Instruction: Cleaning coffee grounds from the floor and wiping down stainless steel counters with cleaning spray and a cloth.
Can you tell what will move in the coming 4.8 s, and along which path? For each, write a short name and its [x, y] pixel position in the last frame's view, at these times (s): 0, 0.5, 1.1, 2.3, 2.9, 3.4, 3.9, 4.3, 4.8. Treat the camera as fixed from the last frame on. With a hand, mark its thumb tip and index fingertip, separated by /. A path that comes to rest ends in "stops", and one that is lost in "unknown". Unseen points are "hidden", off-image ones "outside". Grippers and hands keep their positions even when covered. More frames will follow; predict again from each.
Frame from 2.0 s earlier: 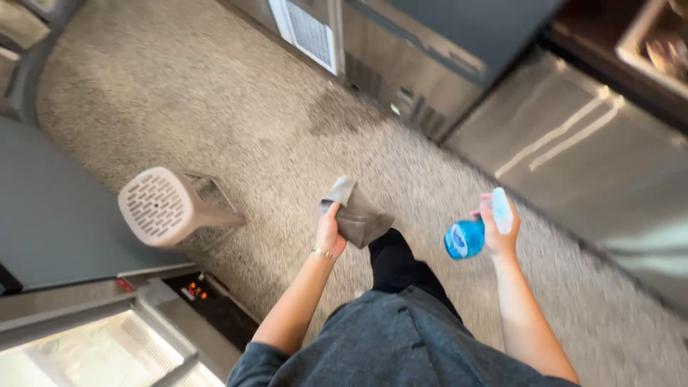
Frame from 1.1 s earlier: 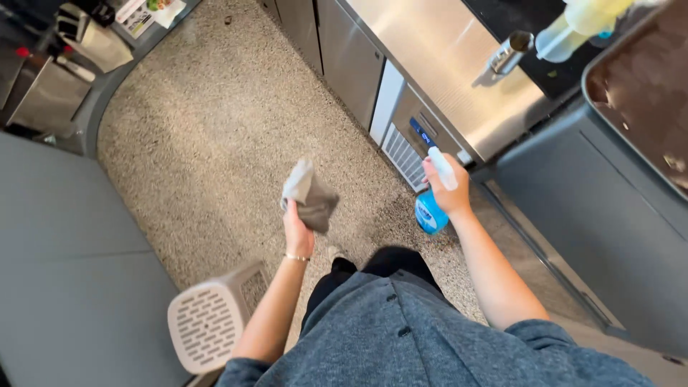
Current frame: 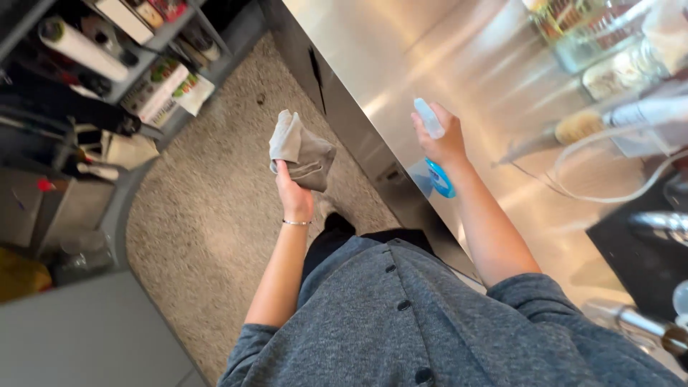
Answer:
blue spray bottle: [435, 156] outside outside outside outside outside outside outside outside
gray cleaning cloth: [302, 152] [222, 11] outside outside outside outside outside outside outside
left hand: [276, 159]/[286, 142] [198, 12]/[209, 7] outside outside outside outside outside outside outside
right hand: [415, 117]/[424, 121] outside outside outside outside outside outside outside outside

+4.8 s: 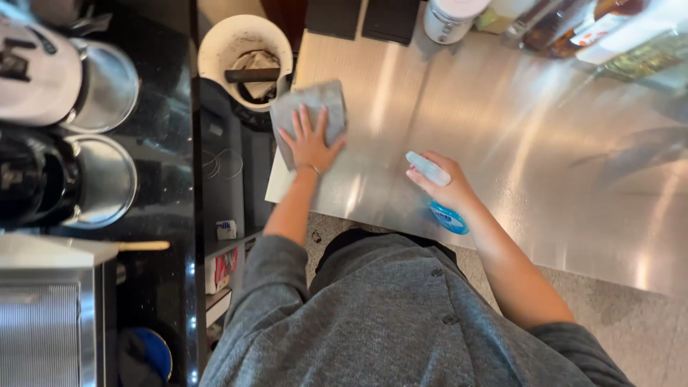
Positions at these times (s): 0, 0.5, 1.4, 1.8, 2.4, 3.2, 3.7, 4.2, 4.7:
blue spray bottle: [441, 199] [491, 163] [562, 116] [604, 101] [584, 105] stops
gray cleaning cloth: [310, 118] [363, 153] [358, 108] [469, 134] [467, 187] [550, 227] [539, 235] [667, 241] outside
left hand: [346, 138]/[323, 106] [375, 178]/[376, 152] [395, 117]/[375, 91] [487, 154]/[484, 125] [410, 197]/[401, 181] [394, 173]/[392, 149] [513, 207]/[506, 183] [609, 236]/[595, 205] [603, 175]/[582, 148]
right hand: [409, 172]/[415, 166] [507, 136]/[531, 123] [559, 120]/[589, 102] [593, 116]/[650, 92] [441, 216]/[446, 173] [523, 236]/[537, 206] [520, 257]/[523, 229] [631, 238]/[655, 212] [676, 244]/outside

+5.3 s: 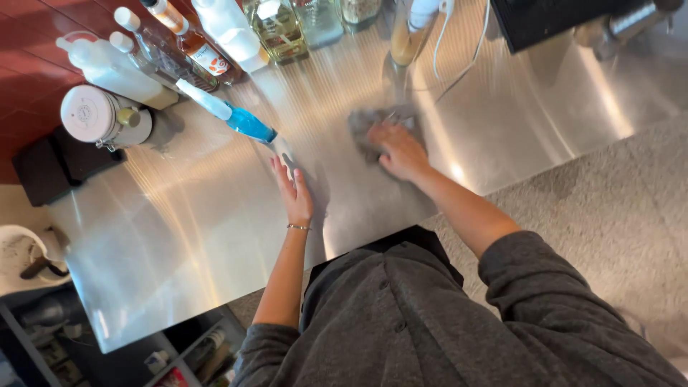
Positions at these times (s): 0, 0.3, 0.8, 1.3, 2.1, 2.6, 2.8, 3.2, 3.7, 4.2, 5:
blue spray bottle: [237, 117] [237, 117] [244, 103] [330, 176] [272, 206] [259, 266] [230, 294] [134, 382] outside outside [183, 284]
gray cleaning cloth: [385, 132] [386, 135] [438, 142] [447, 127] [376, 136] [313, 180] [312, 127] [179, 233] [144, 285] [81, 308] [342, 217]
left hand: [297, 168]/[275, 155] [306, 153]/[263, 150] [254, 88]/[240, 83] [372, 151]/[363, 138] [276, 191]/[223, 188] [254, 257]/[220, 258] [217, 294]/[185, 293] outside outside outside [150, 299]/[134, 274]
right hand: [381, 156]/[367, 132] [387, 158]/[370, 134] [432, 170]/[420, 143] [436, 147]/[426, 123] [376, 166]/[356, 149] [334, 205]/[306, 201] [308, 159]/[292, 135] [187, 264]/[162, 246] [163, 295]/[139, 297] [99, 332]/[72, 329] [352, 249]/[325, 227]

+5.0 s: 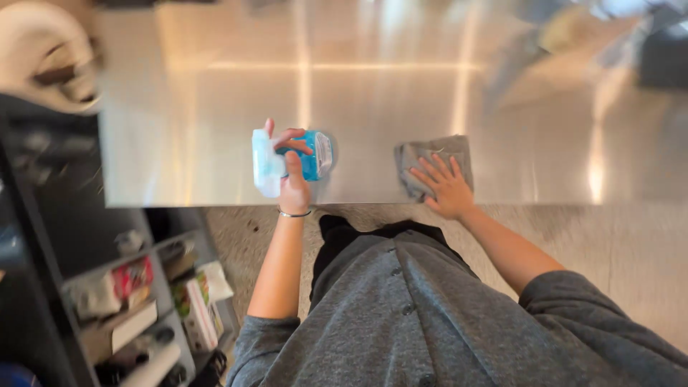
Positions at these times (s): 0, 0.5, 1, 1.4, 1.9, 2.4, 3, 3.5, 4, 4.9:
blue spray bottle: [296, 158] [522, 162] [652, 136] outside outside outside [683, 187] [537, 335] outside outside
gray cleaning cloth: [434, 167] [598, 150] [627, 163] outside outside outside [642, 157] [585, 168] [417, 292] outside
left hand: [292, 152]/[268, 121] [536, 156]/[518, 127] [676, 135]/[669, 114] outside outside outside outside [550, 321]/[530, 310] outside outside
right hand: [427, 201]/[413, 169] [564, 151]/[603, 127] [591, 186]/[608, 153] outside outside outside [636, 188]/[619, 171] [572, 179]/[558, 161] [436, 277]/[404, 275] outside

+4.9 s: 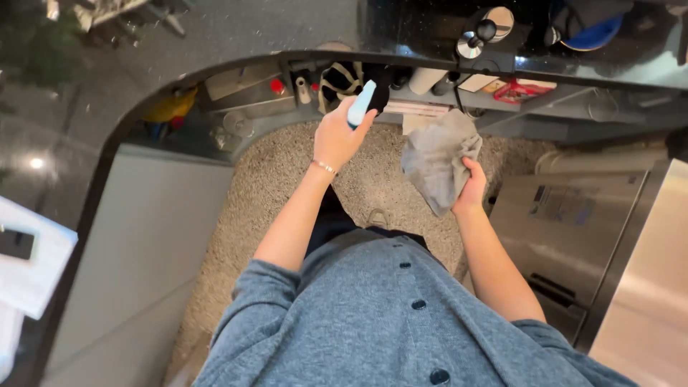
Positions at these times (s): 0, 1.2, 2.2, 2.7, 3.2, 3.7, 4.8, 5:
blue spray bottle: [360, 108] [313, 13] [103, 4] [10, 32] [41, 52] [130, 18] outside outside
gray cleaning cloth: [441, 159] [426, 17] [212, 13] [216, 2] outside [234, 1] outside outside
left hand: [376, 116]/[363, 104] [335, 2]/outside outside outside/[24, 15] [22, 43]/[41, 35] outside outside outside
right hand: [465, 162]/[451, 146] [398, 11]/outside [202, 47]/[173, 8] [196, 21]/outside [249, 7]/outside [234, 43]/[200, 14] outside outside

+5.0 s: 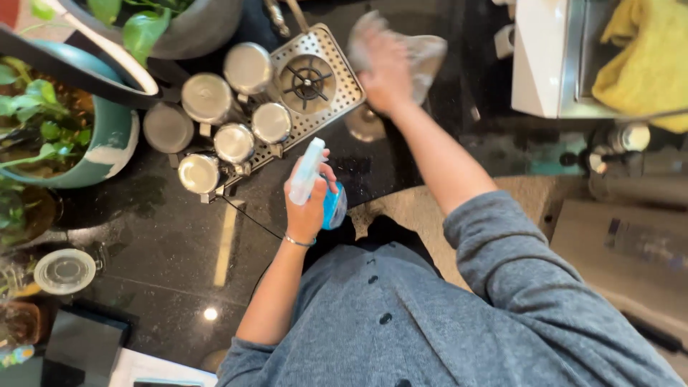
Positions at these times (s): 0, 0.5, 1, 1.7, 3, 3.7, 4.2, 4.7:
blue spray bottle: [320, 188] [347, 171] [421, 201] [656, 371] outside outside outside outside
gray cleaning cloth: [398, 59] [458, 94] [550, 159] [620, 359] outside outside outside outside
left hand: [322, 180]/[327, 154] [347, 165]/[353, 139] [409, 191]/[416, 164] [633, 339]/[621, 304] outside outside outside outside
right hand: [365, 73]/[370, 36] [424, 97]/[444, 68] [512, 156]/[527, 132] outside/[637, 352] outside outside outside outside

